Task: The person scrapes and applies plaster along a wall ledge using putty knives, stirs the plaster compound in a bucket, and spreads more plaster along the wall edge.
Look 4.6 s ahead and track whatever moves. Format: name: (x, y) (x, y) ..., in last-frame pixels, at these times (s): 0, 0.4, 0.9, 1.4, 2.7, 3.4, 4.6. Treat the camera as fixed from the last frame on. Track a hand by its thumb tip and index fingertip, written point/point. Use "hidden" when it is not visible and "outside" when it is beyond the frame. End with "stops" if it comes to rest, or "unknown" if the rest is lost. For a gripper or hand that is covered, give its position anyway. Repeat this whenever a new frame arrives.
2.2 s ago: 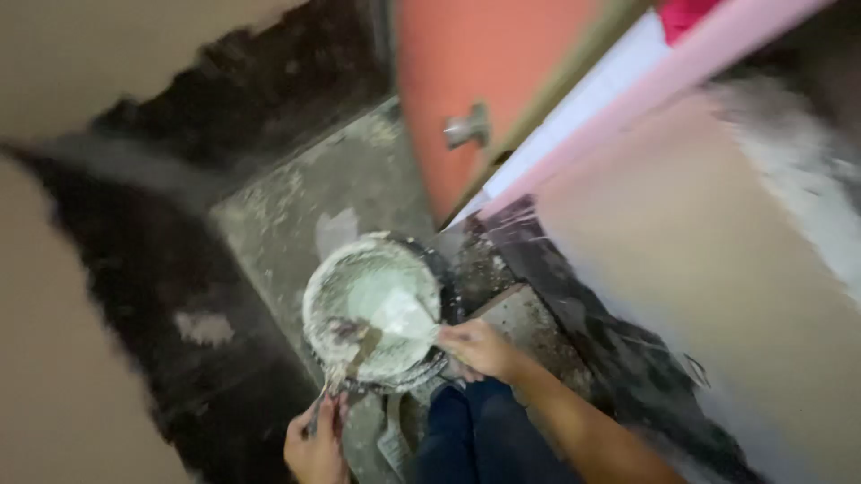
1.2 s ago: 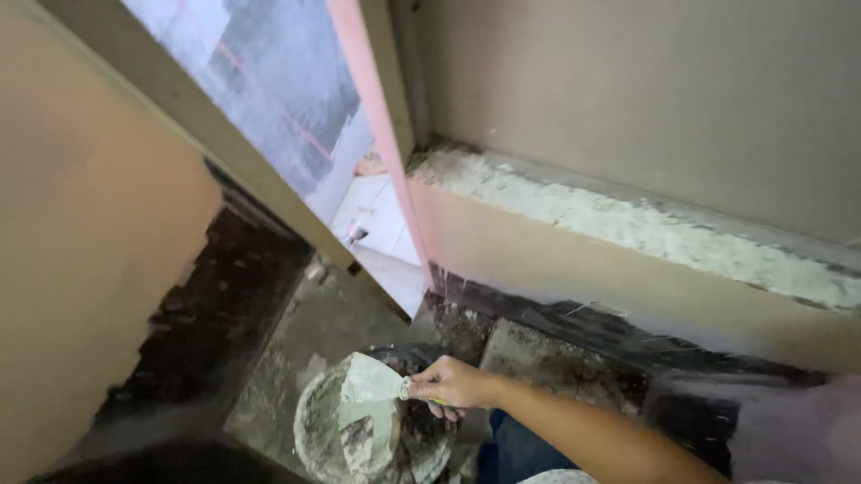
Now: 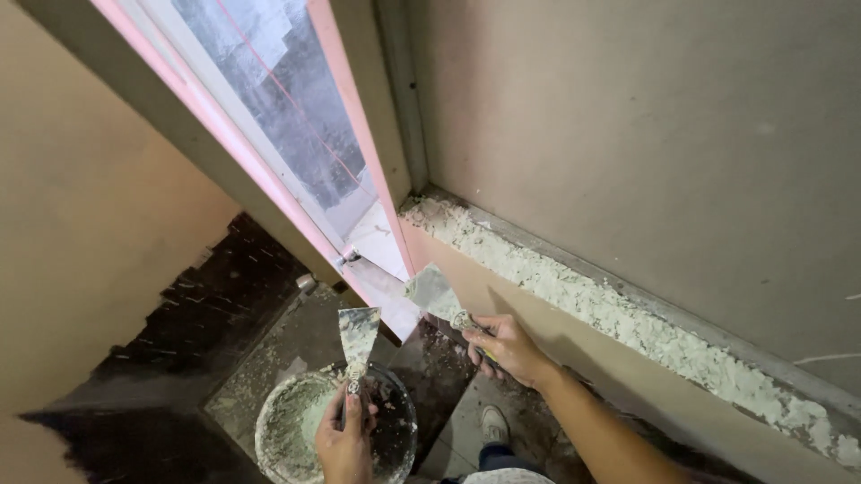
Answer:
putty knife with yellow and black handle: (449, 308) (510, 297) (546, 280) (546, 274) (542, 264) (532, 269) (536, 273)
putty knife with red and black handle: (357, 356) (400, 334) (450, 311) (467, 303) (464, 285) (457, 281) (472, 281)
left hand: (353, 397)/(350, 383) (393, 373)/(390, 360) (445, 349)/(439, 333) (464, 339)/(457, 323) (457, 316)/(454, 304) (449, 312)/(447, 300) (464, 306)/(462, 294)
right hand: (466, 333)/(461, 324) (525, 319)/(513, 312) (556, 301)/(564, 282) (562, 296)/(566, 278) (554, 291)/(557, 272) (543, 298)/(547, 276) (541, 300)/(547, 283)

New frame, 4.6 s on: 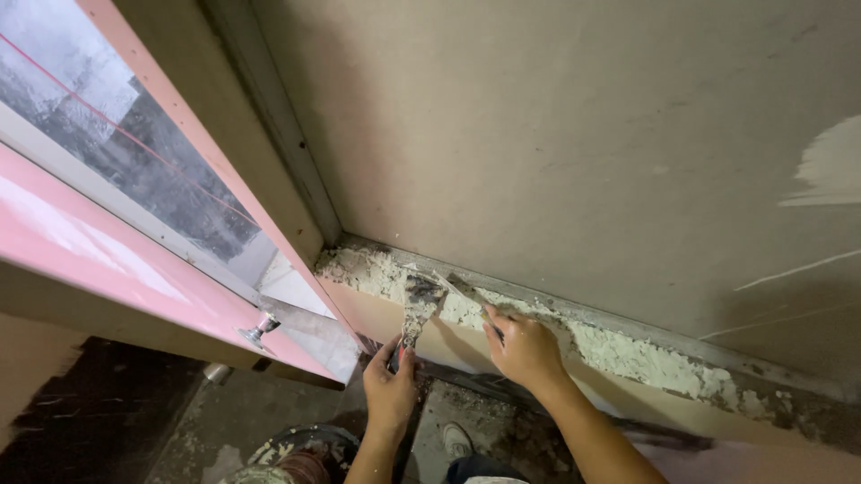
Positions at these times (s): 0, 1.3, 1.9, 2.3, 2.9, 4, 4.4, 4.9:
putty knife with yellow and black handle: (475, 300) (457, 293) (474, 286) (491, 290) (468, 302) (503, 315) (483, 319) (478, 343)
putty knife with red and black handle: (414, 320) (399, 319) (381, 311) (408, 320) (436, 334) (419, 338) (432, 342) (421, 326)
left hand: (411, 349)/(407, 335) (394, 350)/(390, 338) (401, 352)/(390, 343) (411, 358)/(424, 349) (437, 367)/(445, 357) (415, 371)/(406, 362) (433, 387)/(419, 379) (424, 364)/(411, 358)
right hand: (486, 327)/(487, 307) (475, 317)/(478, 300) (486, 316)/(495, 298) (506, 328)/(506, 304) (487, 347)/(489, 317) (518, 346)/(515, 326) (501, 344)/(484, 351) (505, 367)/(484, 375)

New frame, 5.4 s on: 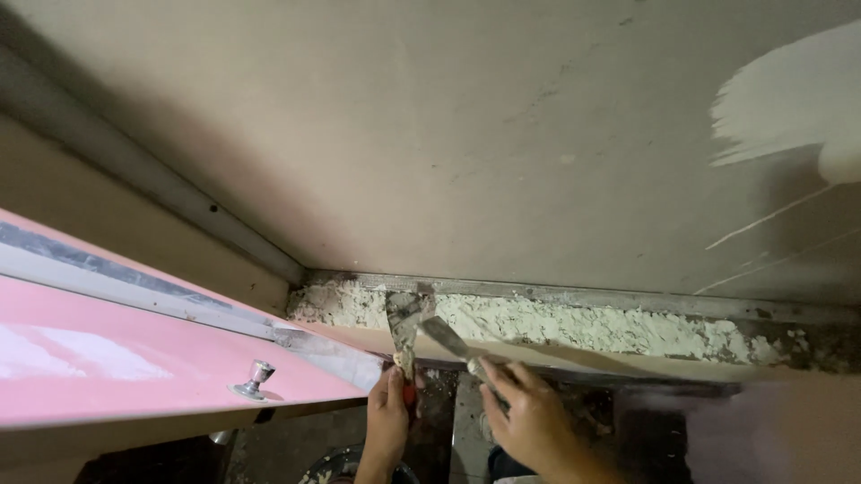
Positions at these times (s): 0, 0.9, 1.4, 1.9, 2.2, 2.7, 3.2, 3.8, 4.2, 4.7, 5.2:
putty knife with yellow and black handle: (460, 350) (444, 305) (438, 301) (439, 303) (449, 305) (455, 309) (448, 318) (461, 322) (474, 324) (465, 338) (479, 319)
putty knife with red and black handle: (404, 342) (384, 367) (382, 372) (378, 364) (376, 365) (379, 351) (406, 353) (421, 329) (407, 338) (420, 341) (426, 346)
left hand: (396, 369)/(417, 378) (372, 395)/(397, 404) (370, 399)/(391, 421) (367, 391)/(391, 409) (365, 392)/(390, 400) (375, 380)/(397, 387) (405, 386)/(403, 377) (428, 366)/(413, 361) (413, 376)/(394, 363) (427, 376)/(414, 366) (427, 386)/(411, 373)
right hand: (485, 394)/(482, 361) (464, 329)/(466, 308) (458, 323)/(461, 300) (461, 319)/(465, 302) (474, 315)/(474, 305) (475, 332)/(472, 311) (470, 342)/(464, 330) (498, 346)/(476, 333) (511, 348)/(494, 338) (491, 362)/(476, 348) (520, 350)/(495, 336)

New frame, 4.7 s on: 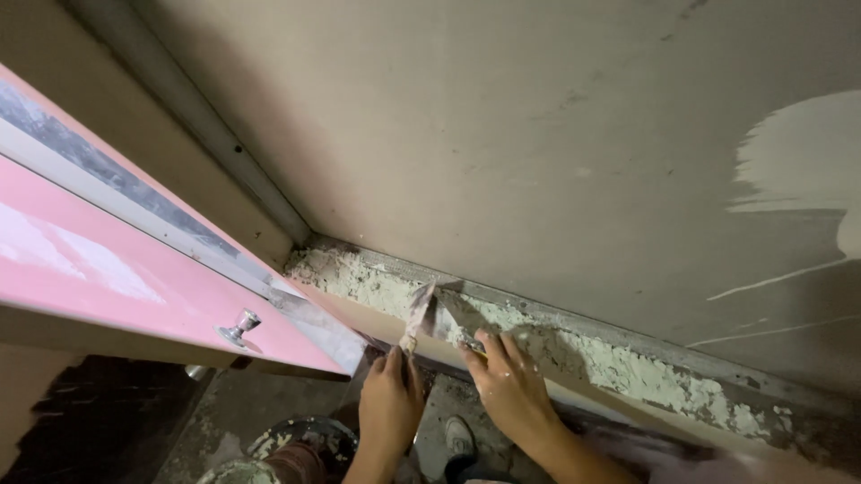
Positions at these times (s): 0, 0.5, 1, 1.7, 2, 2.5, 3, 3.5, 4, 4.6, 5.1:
putty knife with yellow and black handle: (457, 332) (475, 317) (477, 318) (510, 327) (464, 340) (448, 310) (439, 293) (433, 296) (429, 298) (445, 298) (432, 291)
putty knife with red and black handle: (413, 325) (418, 332) (417, 327) (409, 322) (405, 332) (390, 340) (373, 344) stops
left hand: (413, 361)/(402, 349) (411, 371)/(398, 355) (414, 363)/(401, 346) (396, 367)/(383, 336) (381, 377)/(379, 338) (363, 387)/(362, 349) (355, 389)/(347, 358) stops
right hand: (478, 361)/(467, 345) (510, 355)/(487, 336) (500, 354)/(492, 337) (520, 366)/(524, 341) (484, 374)/(487, 349) (455, 331)/(458, 312) (453, 320)/(464, 306) (446, 325)/(455, 308) (444, 325)/(452, 309) (461, 331)/(469, 315) (450, 319)/(455, 302)

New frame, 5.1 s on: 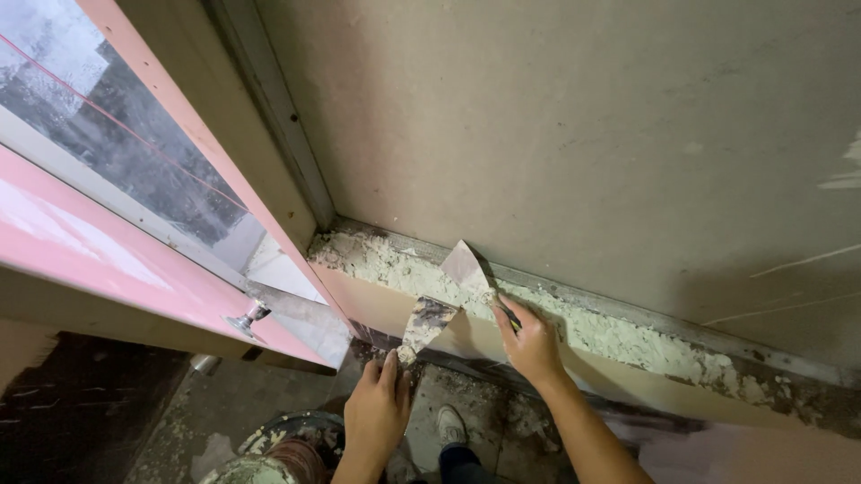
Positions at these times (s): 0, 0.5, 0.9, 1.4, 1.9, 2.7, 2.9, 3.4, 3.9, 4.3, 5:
putty knife with yellow and black handle: (478, 282) (479, 284) (488, 296) (499, 297) (499, 296) (491, 293) (499, 293) (492, 293) (480, 287) (489, 287) (498, 302)
right hand: (497, 310)/(501, 294) (501, 317)/(505, 298) (508, 324)/(513, 308) (517, 323)/(522, 313) (518, 323)/(521, 312) (509, 322)/(514, 309) (514, 324)/(518, 312) (508, 323)/(512, 312) (498, 318)/(504, 308) (506, 316)/(511, 307) (515, 329)/(519, 321)

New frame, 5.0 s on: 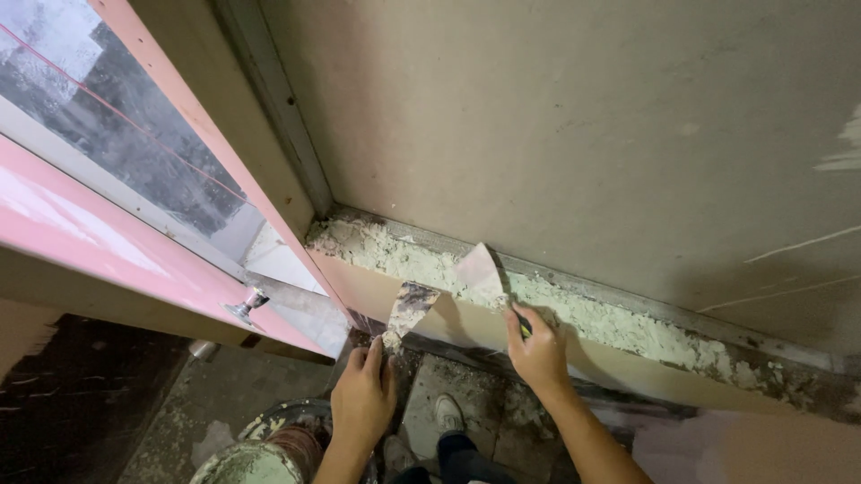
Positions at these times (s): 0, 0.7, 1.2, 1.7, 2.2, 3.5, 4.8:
putty knife with yellow and black handle: (491, 286) (485, 284) (488, 298) (509, 302) (534, 309) (557, 320) (587, 317)
putty knife with red and black handle: (401, 323) (403, 323) (402, 327) (405, 330) (412, 332) (436, 323) (432, 331)
left hand: (391, 362)/(379, 338) (391, 363)/(380, 340) (391, 365)/(380, 343) (393, 368)/(383, 345) (401, 371)/(390, 348) (424, 361)/(412, 338) (424, 369)/(410, 348)
right hand: (508, 313)/(512, 305) (503, 313)/(506, 306) (508, 326)/(508, 318) (523, 332)/(526, 324) (548, 340)/(553, 331) (570, 351)/(573, 345) (600, 345)/(599, 343)

